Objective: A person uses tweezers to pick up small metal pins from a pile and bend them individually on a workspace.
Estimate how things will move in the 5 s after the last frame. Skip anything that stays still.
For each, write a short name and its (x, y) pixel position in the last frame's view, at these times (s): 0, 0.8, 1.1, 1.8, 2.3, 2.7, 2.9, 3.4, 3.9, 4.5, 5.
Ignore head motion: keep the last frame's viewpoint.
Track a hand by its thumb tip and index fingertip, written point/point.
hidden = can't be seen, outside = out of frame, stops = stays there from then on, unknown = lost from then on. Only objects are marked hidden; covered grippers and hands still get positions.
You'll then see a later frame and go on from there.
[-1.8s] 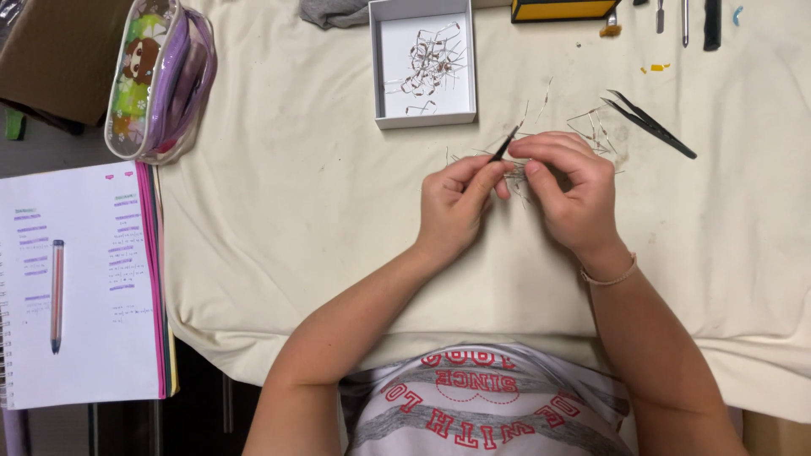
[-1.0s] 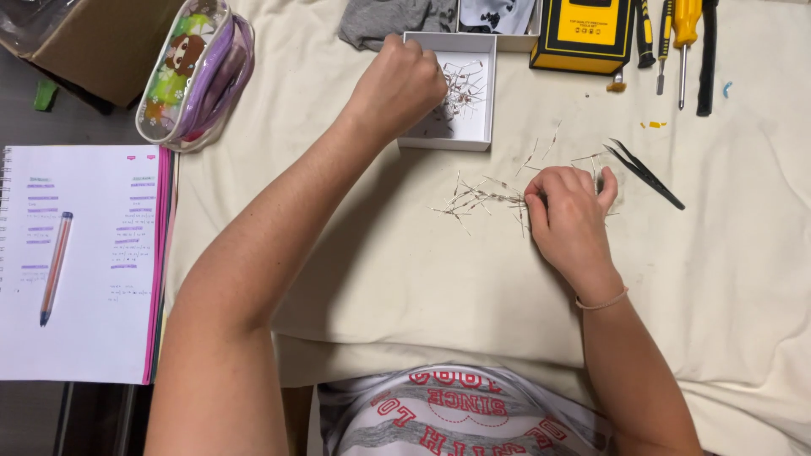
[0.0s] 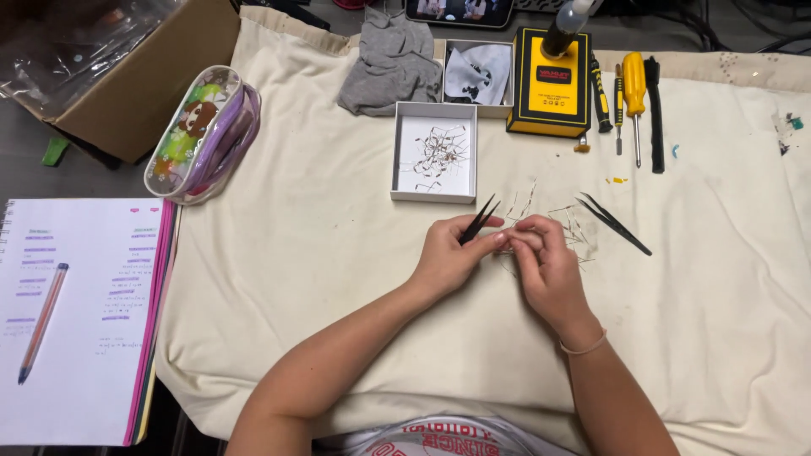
black straight tweezers: (473, 228) (497, 232) (499, 239) (507, 248) (517, 251) (518, 248) (520, 251) (524, 258) (522, 257) (523, 251) (517, 247)
thin metal pin: (509, 232) (526, 222) (523, 229) (522, 241) (531, 244) (532, 240) (531, 243) (535, 249) (535, 247) (535, 242) (533, 235)
left hand: (503, 241)/(501, 228) (484, 236)/(496, 239) (497, 244)/(505, 245) (503, 247)/(504, 272) (509, 254)/(513, 273) (510, 253)/(520, 266) (513, 255)/(521, 268) (518, 261)/(524, 274) (516, 261)/(523, 272) (515, 258)/(519, 277) (509, 254)/(519, 255)
right hand: (517, 242)/(519, 227) (535, 230)/(536, 226) (523, 235)/(524, 231) (537, 242)/(514, 226) (539, 251)/(519, 233) (537, 255)/(524, 229) (529, 256)/(526, 232) (534, 266)/(522, 239) (533, 262)/(514, 239) (528, 254)/(517, 242) (524, 250)/(511, 234)

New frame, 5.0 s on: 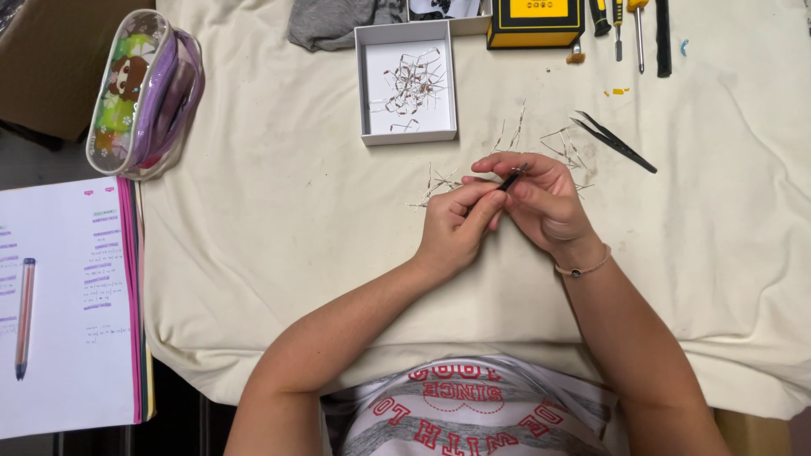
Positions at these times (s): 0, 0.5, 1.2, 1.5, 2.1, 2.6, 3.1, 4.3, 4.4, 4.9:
black straight tweezers: (506, 184) (497, 173) (473, 243) (473, 243) (473, 243) (473, 243) (473, 243) (486, 221) (486, 213) (477, 187)
thin metal pin: (522, 168) (515, 153) (491, 178) (479, 182) (480, 178) (478, 176) (454, 133) hidden hidden hidden
thin metal pin: hidden hidden hidden hidden hidden hidden hidden (534, 144) (531, 153) (513, 152)
left hand: (498, 193)/(509, 192) (493, 181)/(503, 175) (480, 189)/(479, 164) (472, 181)/(474, 175) (469, 179)/(474, 172) (473, 178)/(472, 166) (446, 152)/(443, 142) (481, 239)/(471, 226) (484, 236)/(474, 214) (483, 191)/(496, 191)
right hand: (514, 187)/(499, 170) (513, 170)/(512, 160) (496, 177)/(500, 173) (482, 187)/(479, 187) (488, 189)/(485, 187) (495, 185)/(489, 176) (497, 174)/(496, 164) (545, 148)/(543, 143) (553, 146)/(550, 139) (529, 153)/(527, 150)

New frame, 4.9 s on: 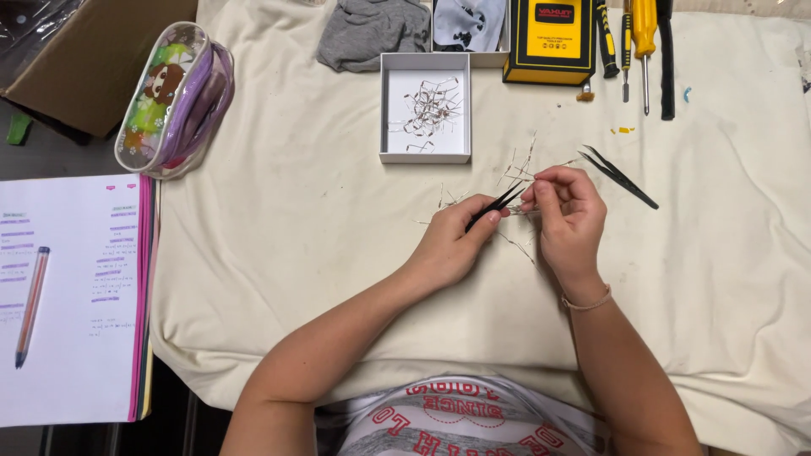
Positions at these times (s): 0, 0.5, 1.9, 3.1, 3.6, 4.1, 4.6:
black straight tweezers: (490, 209) (494, 204) (521, 233) (522, 231) (524, 233) (527, 233) (507, 212)
thin metal pin: (526, 179) (520, 180) (542, 221) (537, 218) (538, 219) (541, 221) (523, 195)
left hand: (496, 213)/(508, 214) (493, 211)/(506, 217) (513, 236)/(521, 261) (514, 237)/(525, 255) (518, 238)/(526, 258) (520, 238)/(527, 262) (502, 219)/(515, 238)
right hand: (542, 180)/(540, 177) (536, 188)/(524, 178) (555, 223)/(530, 208) (531, 232)/(523, 213) (538, 237)/(527, 210) (539, 237)/(524, 224) (519, 213)/(523, 204)

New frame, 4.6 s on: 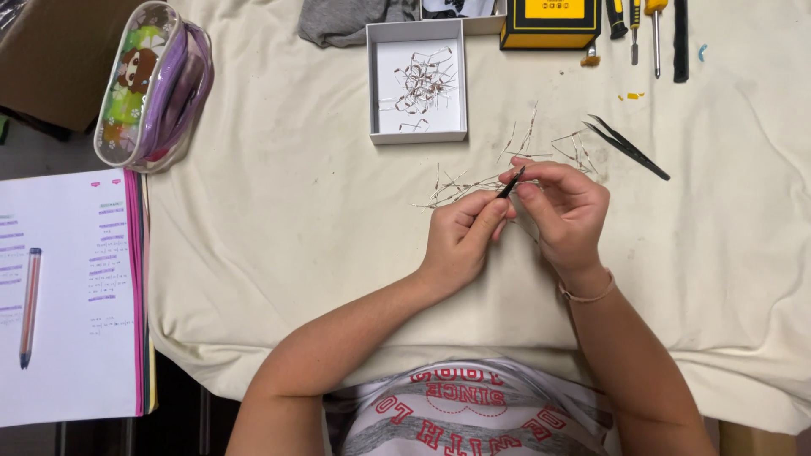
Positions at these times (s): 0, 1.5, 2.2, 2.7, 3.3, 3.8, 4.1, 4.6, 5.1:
black straight tweezers: (504, 191) (479, 257) stops
thin metal pin: (522, 171) (492, 185) (489, 183) (494, 175) (498, 190) (495, 190) (492, 193) (492, 181) (506, 188)
left hand: (500, 199)/(514, 217) (477, 190)/(492, 183) (481, 186)/(483, 181) (486, 183)/(487, 173) (487, 196)/(492, 191) (488, 194)/(488, 193) (491, 199)/(486, 197) (480, 182)/(484, 179) (498, 200)/(499, 192)
right hand: (519, 190)/(522, 181) (493, 191)/(495, 200) (493, 188)/(491, 196) (504, 182)/(498, 185) (508, 191)/(508, 205) (498, 188)/(496, 188) (501, 188)/(497, 194) (514, 185)/(512, 180) (515, 177)/(519, 175)

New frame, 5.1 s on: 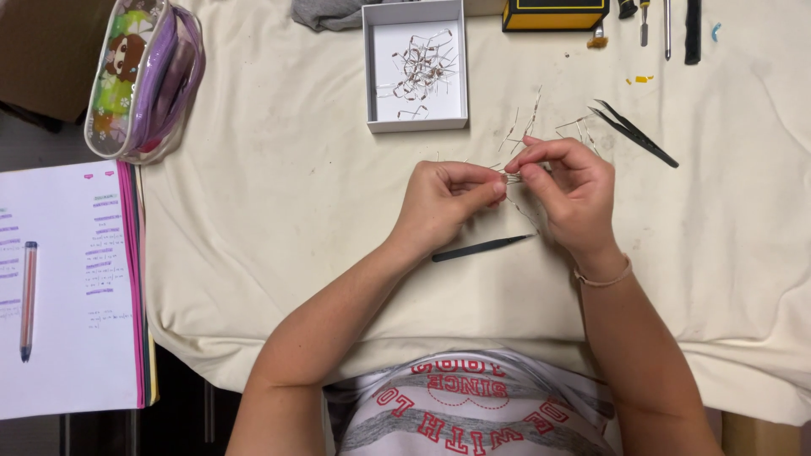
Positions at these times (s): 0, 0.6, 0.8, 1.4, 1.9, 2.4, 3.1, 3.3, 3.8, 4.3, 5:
black straight tweezers: (480, 247) (480, 247) (480, 247) (480, 247) (480, 247) (480, 247) (500, 235) (492, 220) (479, 176) (479, 178) (476, 172)
thin metal pin: (509, 176) (507, 174) (499, 171) (493, 172) (494, 177) hidden hidden hidden hidden hidden hidden
thin metal pin: hidden hidden hidden hidden hidden hidden hidden (506, 161) (527, 146) (497, 164) (490, 158)
left hand: (501, 189)/(502, 180) (497, 184)/(499, 176) (490, 177)/(494, 173) (487, 172)/(490, 173) (482, 177)/(487, 176) (411, 74)/(418, 65) (488, 245)/(487, 227) (489, 235)/(478, 220) (476, 187)/(486, 189) (476, 183)/(489, 189) (469, 177)/(484, 194)
right hand: (519, 164)/(523, 163) (515, 166)/(519, 156) (530, 151)/(527, 134) (500, 173)/(498, 174) (500, 174)/(500, 183) (502, 178)/(500, 168) (502, 181)/(501, 176) (518, 163)/(516, 162) (544, 156)/(548, 159) (513, 172)/(512, 175) (530, 162)/(514, 148)

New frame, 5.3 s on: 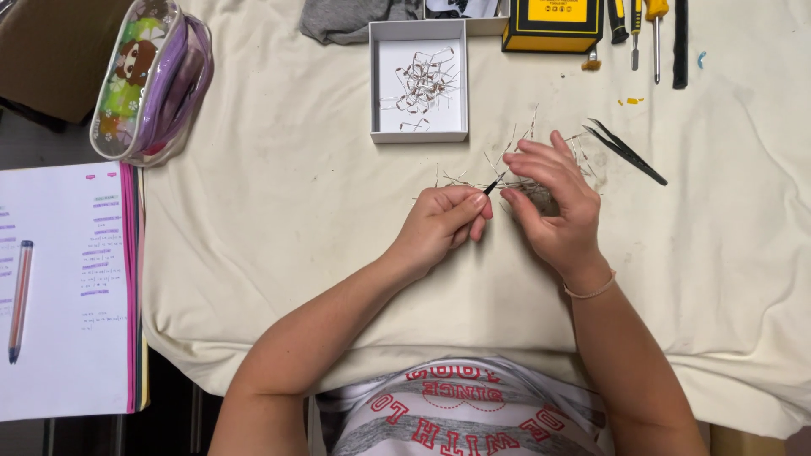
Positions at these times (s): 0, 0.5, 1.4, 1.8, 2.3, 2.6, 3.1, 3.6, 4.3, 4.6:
black straight tweezers: (488, 190) (497, 194) (509, 211) (510, 210) (512, 210) (517, 220) (518, 223) (519, 226) (520, 225) (513, 209)
thin metal pin: (499, 176) (508, 184) (522, 204) (524, 200) (525, 201) (527, 211) (531, 215) (538, 218) (537, 218) (526, 199)
left hand: (481, 196)/(492, 216) (489, 202)/(499, 223) (503, 218)/(510, 238) (504, 216)/(512, 235) (507, 216)/(515, 236) (513, 225)/(520, 241) (514, 228)/(523, 244) (517, 233)/(528, 238) (519, 235)/(529, 236) (506, 223)/(520, 221)
right hand: (500, 189)/(510, 168) (538, 198)/(520, 187) (533, 218)/(505, 196) (529, 220)/(508, 192) (519, 222)/(512, 192) (523, 231)/(513, 196) (524, 239)/(509, 202) (530, 243)/(508, 216) (536, 230)/(523, 214) (523, 221)/(509, 202)

